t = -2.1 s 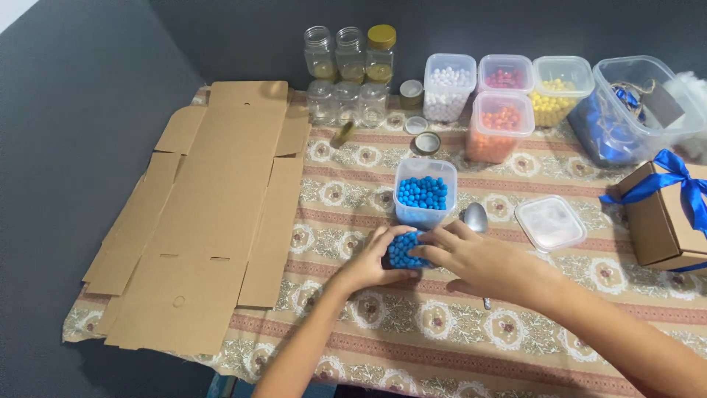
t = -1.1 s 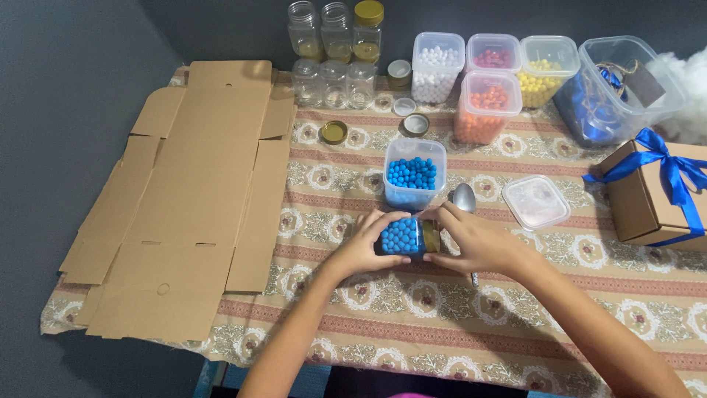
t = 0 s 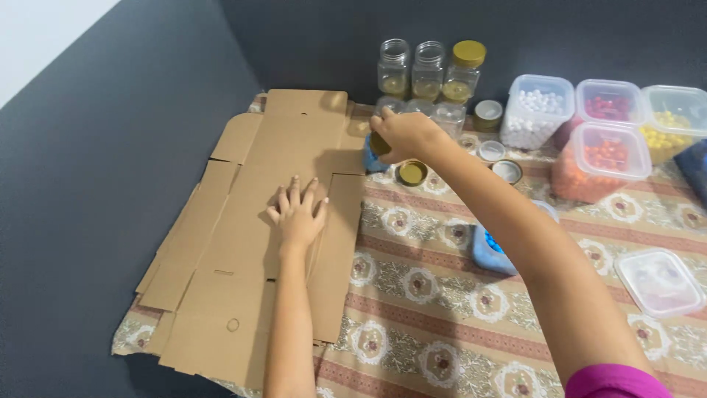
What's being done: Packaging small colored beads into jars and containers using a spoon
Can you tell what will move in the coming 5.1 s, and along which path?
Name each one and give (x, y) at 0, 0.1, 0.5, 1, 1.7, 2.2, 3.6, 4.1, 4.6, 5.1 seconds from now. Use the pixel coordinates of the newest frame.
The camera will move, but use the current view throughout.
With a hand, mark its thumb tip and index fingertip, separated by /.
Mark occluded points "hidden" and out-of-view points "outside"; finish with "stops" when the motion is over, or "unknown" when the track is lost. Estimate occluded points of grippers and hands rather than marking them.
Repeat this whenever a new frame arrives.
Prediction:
loose gold jar lid: (412, 172) (412, 172) (412, 172) (412, 172) (412, 172) (407, 174) (501, 156) stops
small clear open jar: (449, 118) (449, 118) (449, 118) (449, 118) (449, 118) (449, 118) (560, 135) (551, 380) stops
plastic tub of blue beads: (499, 245) (499, 245) (499, 245) (499, 245) (499, 245) (499, 245) (499, 245) (499, 245) (509, 240) (525, 253)
left hand: (324, 203)/(315, 182) (324, 202)/(315, 182) (325, 201)/(316, 183) (324, 203)/(315, 184) (323, 203)/(315, 184) (326, 203)/(317, 183) (322, 207)/(315, 186) (325, 204)/(313, 184) (489, 282)/(471, 223) (443, 228)/(458, 218)
right hand: (384, 163)/(378, 126) (380, 155)/(378, 118) (385, 150)/(383, 121) (401, 172)/(390, 133) (400, 172)/(387, 136) (411, 178)/(396, 165) (562, 168)/(564, 101) outside/(539, 328) (615, 303)/(640, 235) (628, 307)/(649, 224)

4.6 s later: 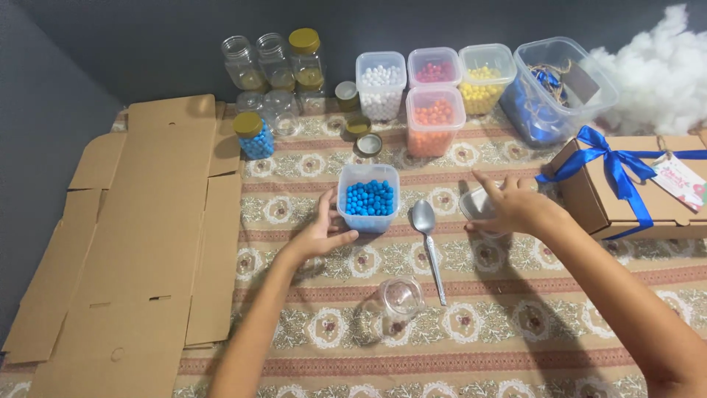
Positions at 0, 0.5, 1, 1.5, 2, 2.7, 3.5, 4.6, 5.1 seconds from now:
plastic tub of blue beads: (368, 199) (379, 207) (379, 207) (379, 207) (378, 213) (510, 157) (492, 119) stops
clear square tub lid: (486, 208) (494, 207) (503, 203) (374, 197) (375, 204) (518, 148) (500, 101) stops
plastic tub of orange beads: (433, 122) (433, 122) (433, 122) (433, 122) (433, 122) (433, 122) (433, 122) (427, 126) (410, 149)
clear square tub lid: (435, 108) (435, 108) (435, 108) (435, 108) (435, 108) (435, 108) (435, 108) (431, 111) (413, 137)
left hand: (356, 240)/(336, 192) (305, 202)/(324, 191) (315, 216)/(307, 192) (309, 215)/(306, 190) (222, 194)/(249, 171) (288, 208)/(293, 185) (325, 226)/(321, 196) stops
right hand: (468, 230)/(476, 170) (473, 231)/(479, 158) (491, 223)/(495, 152) (381, 235)/(341, 165) (388, 250)/(344, 178) (505, 187)/(490, 108) (500, 122)/(466, 101) (428, 153)/(429, 87) (415, 180)/(410, 111)

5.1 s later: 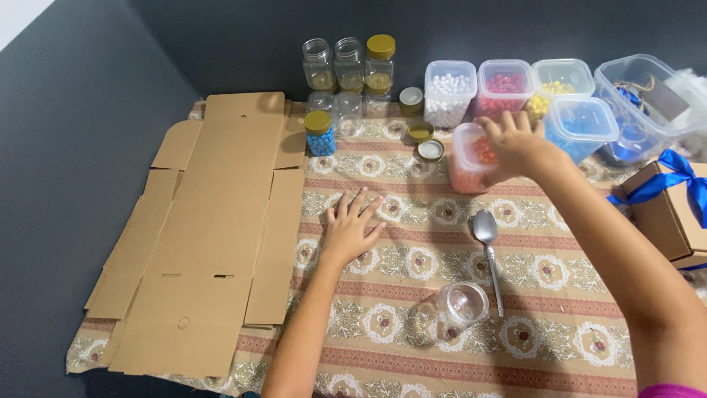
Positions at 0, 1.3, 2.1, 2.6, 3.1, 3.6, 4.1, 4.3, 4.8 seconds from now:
small clear open jar: (460, 308) (460, 308) (460, 308) (466, 296) (457, 272) stops
plastic tub of orange beads: (476, 159) (436, 231) (457, 245) (458, 236) (457, 217) stops
clear square tub lid: (484, 147) (552, 247) (556, 231) stops
metal spoon: (490, 253) (490, 253) (511, 271) (576, 255) (527, 218) (494, 215) (508, 213) (509, 216) (509, 235)
left hand: (383, 226)/(381, 199) (391, 215)/(398, 198) (425, 248)/(418, 210) (459, 319)/(415, 238) (440, 297)/(452, 256) (439, 283)/(428, 227) (347, 206)/(340, 187) stops
right hand: (478, 190)/(480, 122) (549, 268)/(536, 235) (525, 292)/(514, 287) (638, 271)/(596, 272) (563, 240)/(525, 222) (530, 219)/(500, 220) (559, 219)/(526, 216) (565, 222)/(530, 220) (572, 236)/(532, 235)

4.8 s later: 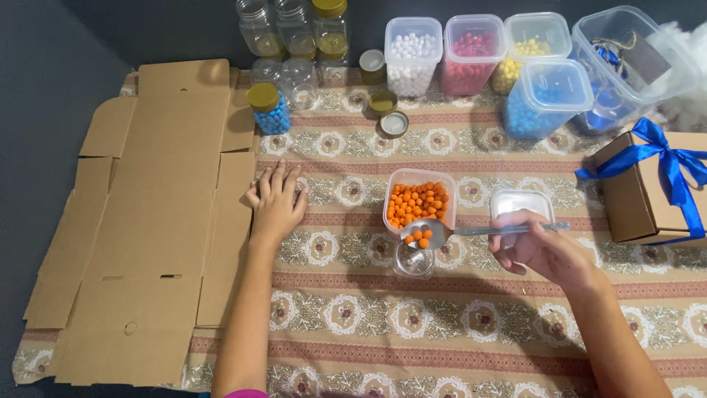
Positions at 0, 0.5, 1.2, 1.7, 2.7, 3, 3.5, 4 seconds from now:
metal spoon: (468, 231) (465, 225) (455, 219) (468, 213) (445, 223) (452, 216) (465, 214) (462, 213)
right hand: (536, 227)/(495, 225) (533, 229)/(496, 203) (512, 219)/(476, 220) (536, 215)/(499, 213) (497, 240)/(457, 234) (510, 222)/(473, 220) (531, 213)/(499, 214) (523, 226)/(487, 217)

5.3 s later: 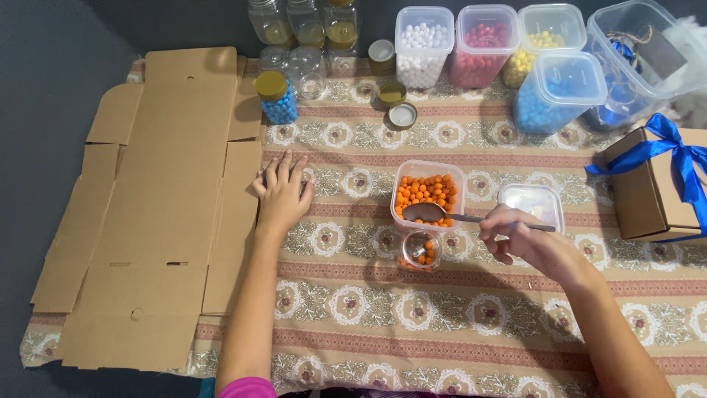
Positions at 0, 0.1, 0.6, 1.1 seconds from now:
right hand: (519, 225)/(486, 229) (523, 221)/(492, 230) (530, 215)/(500, 221) (541, 208)/(511, 210)

